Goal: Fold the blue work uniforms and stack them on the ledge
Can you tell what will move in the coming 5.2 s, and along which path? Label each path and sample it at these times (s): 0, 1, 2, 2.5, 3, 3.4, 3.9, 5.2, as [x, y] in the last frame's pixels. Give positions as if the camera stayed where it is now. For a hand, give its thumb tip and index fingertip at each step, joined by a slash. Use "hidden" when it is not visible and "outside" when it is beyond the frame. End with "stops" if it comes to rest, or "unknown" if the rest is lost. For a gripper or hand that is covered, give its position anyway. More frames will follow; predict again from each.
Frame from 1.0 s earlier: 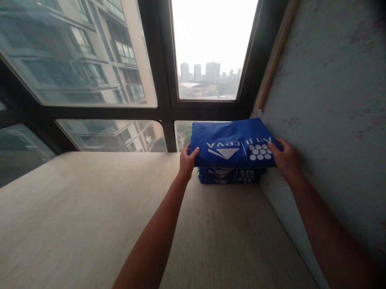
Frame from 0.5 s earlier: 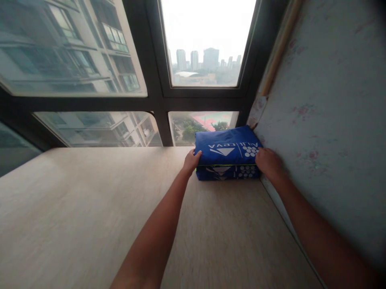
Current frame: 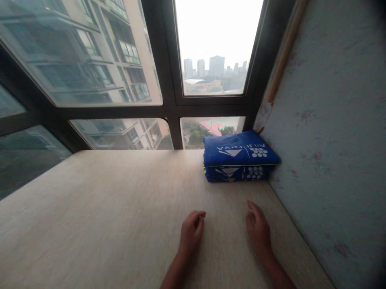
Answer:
left hand: [203, 217]/[206, 215] [189, 263]/[195, 265] [188, 264]/[194, 267] [188, 264]/[194, 266] [188, 263]/[194, 266] [188, 263]/[194, 266] [188, 263]/[194, 265] [188, 236]/[191, 238]
right hand: [250, 213]/[248, 202] [194, 273]/[187, 254] [194, 275]/[186, 254] [195, 275]/[186, 254] [194, 275]/[186, 254] [194, 276]/[186, 253] [194, 275]/[186, 254] [231, 224]/[226, 221]

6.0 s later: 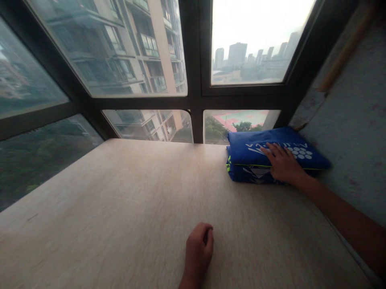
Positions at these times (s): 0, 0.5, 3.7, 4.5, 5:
blue work jacket with reflective stripes: [271, 150] [272, 149] [215, 273] [153, 266] [115, 262]
left hand: [211, 231]/[214, 234] [210, 232]/[213, 234] [178, 241]/[180, 227] unknown

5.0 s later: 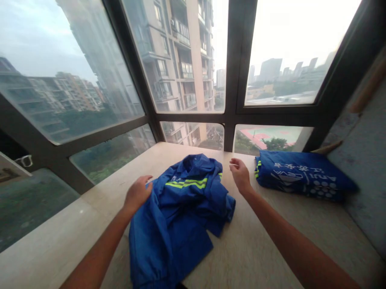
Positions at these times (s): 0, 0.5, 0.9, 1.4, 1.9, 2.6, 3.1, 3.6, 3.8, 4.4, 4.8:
blue work jacket with reflective stripes: [180, 209] [178, 211] [175, 203] [176, 204] [179, 204] [181, 205] [186, 205] [184, 207] [188, 206] [202, 205] [202, 206]
left hand: [153, 184]/[154, 180] [189, 228]/[188, 217] [183, 215]/[187, 211] [176, 216]/[182, 214] [186, 226]/[189, 221] [179, 225]/[185, 224] [195, 228]/[199, 226] [197, 226]/[197, 226] [203, 229]/[204, 227] [212, 231]/[215, 231] [210, 231]/[214, 227]
right hand: [229, 164]/[229, 161] [206, 224]/[202, 207] [208, 194]/[206, 189] [193, 216]/[185, 205] [213, 200]/[213, 189] [192, 235]/[188, 213] [208, 233]/[202, 222] [203, 224]/[199, 223] [209, 227]/[206, 226] [218, 226]/[215, 226] [217, 223]/[215, 225]

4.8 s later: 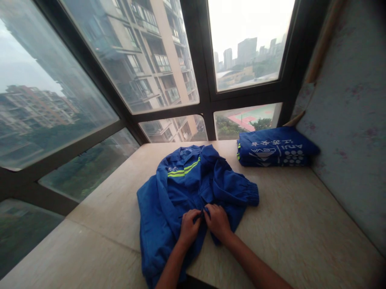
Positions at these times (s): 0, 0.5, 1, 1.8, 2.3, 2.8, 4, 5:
left hand: [200, 219]/[204, 214] [187, 235]/[195, 231] [196, 211]/[194, 203] [192, 209]/[198, 206] [186, 214]/[195, 208] [190, 207]/[191, 201] [190, 199]/[193, 187] [193, 196]/[198, 195]
right hand: [206, 211]/[204, 212] [221, 203]/[215, 197] [203, 208]/[198, 205] [200, 204]/[196, 204] [205, 196]/[202, 193] [200, 197]/[193, 192] [198, 199]/[195, 190] [199, 194]/[195, 194]

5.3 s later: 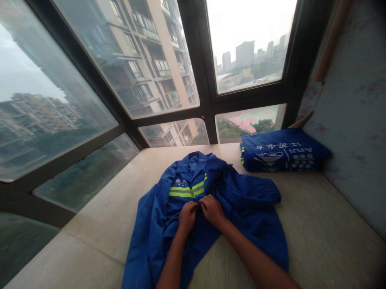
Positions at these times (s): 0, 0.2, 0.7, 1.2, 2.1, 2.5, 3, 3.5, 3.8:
blue work jacket with reflective stripes: [197, 209] [198, 209] [200, 212] [199, 211] [200, 214] [199, 215] stops
left hand: [196, 207]/[201, 207] [195, 208]/[200, 208] [190, 217]/[190, 221] [192, 204]/[193, 195] [194, 203]/[198, 198] [195, 204]/[195, 200] [196, 206]/[196, 204] stops
right hand: [203, 203]/[199, 205] [204, 203]/[200, 205] [218, 199]/[213, 194] [203, 197]/[197, 195] [200, 199]/[199, 200] [200, 201]/[198, 200] [201, 200]/[200, 200] [202, 204]/[200, 202] [203, 203]/[201, 204]

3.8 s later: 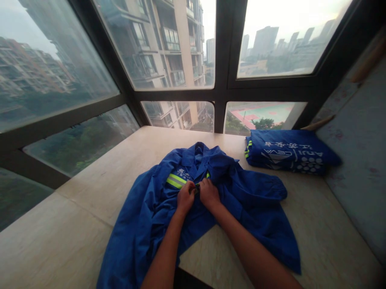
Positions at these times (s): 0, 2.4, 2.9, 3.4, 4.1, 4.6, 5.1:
blue work jacket with reflective stripes: [196, 201] hidden hidden [141, 167] [125, 187] stops
blue work jacket with logo and Chinese lettering: [289, 149] [289, 149] [289, 149] [283, 144] [226, 203] [213, 214] [216, 218]
right hand: [201, 188]/[198, 188] [242, 194]/[236, 189] [279, 181]/[270, 171] [296, 146]/[290, 141] [230, 154]/[228, 150] [245, 221]/[232, 199] [230, 181]/[229, 176]

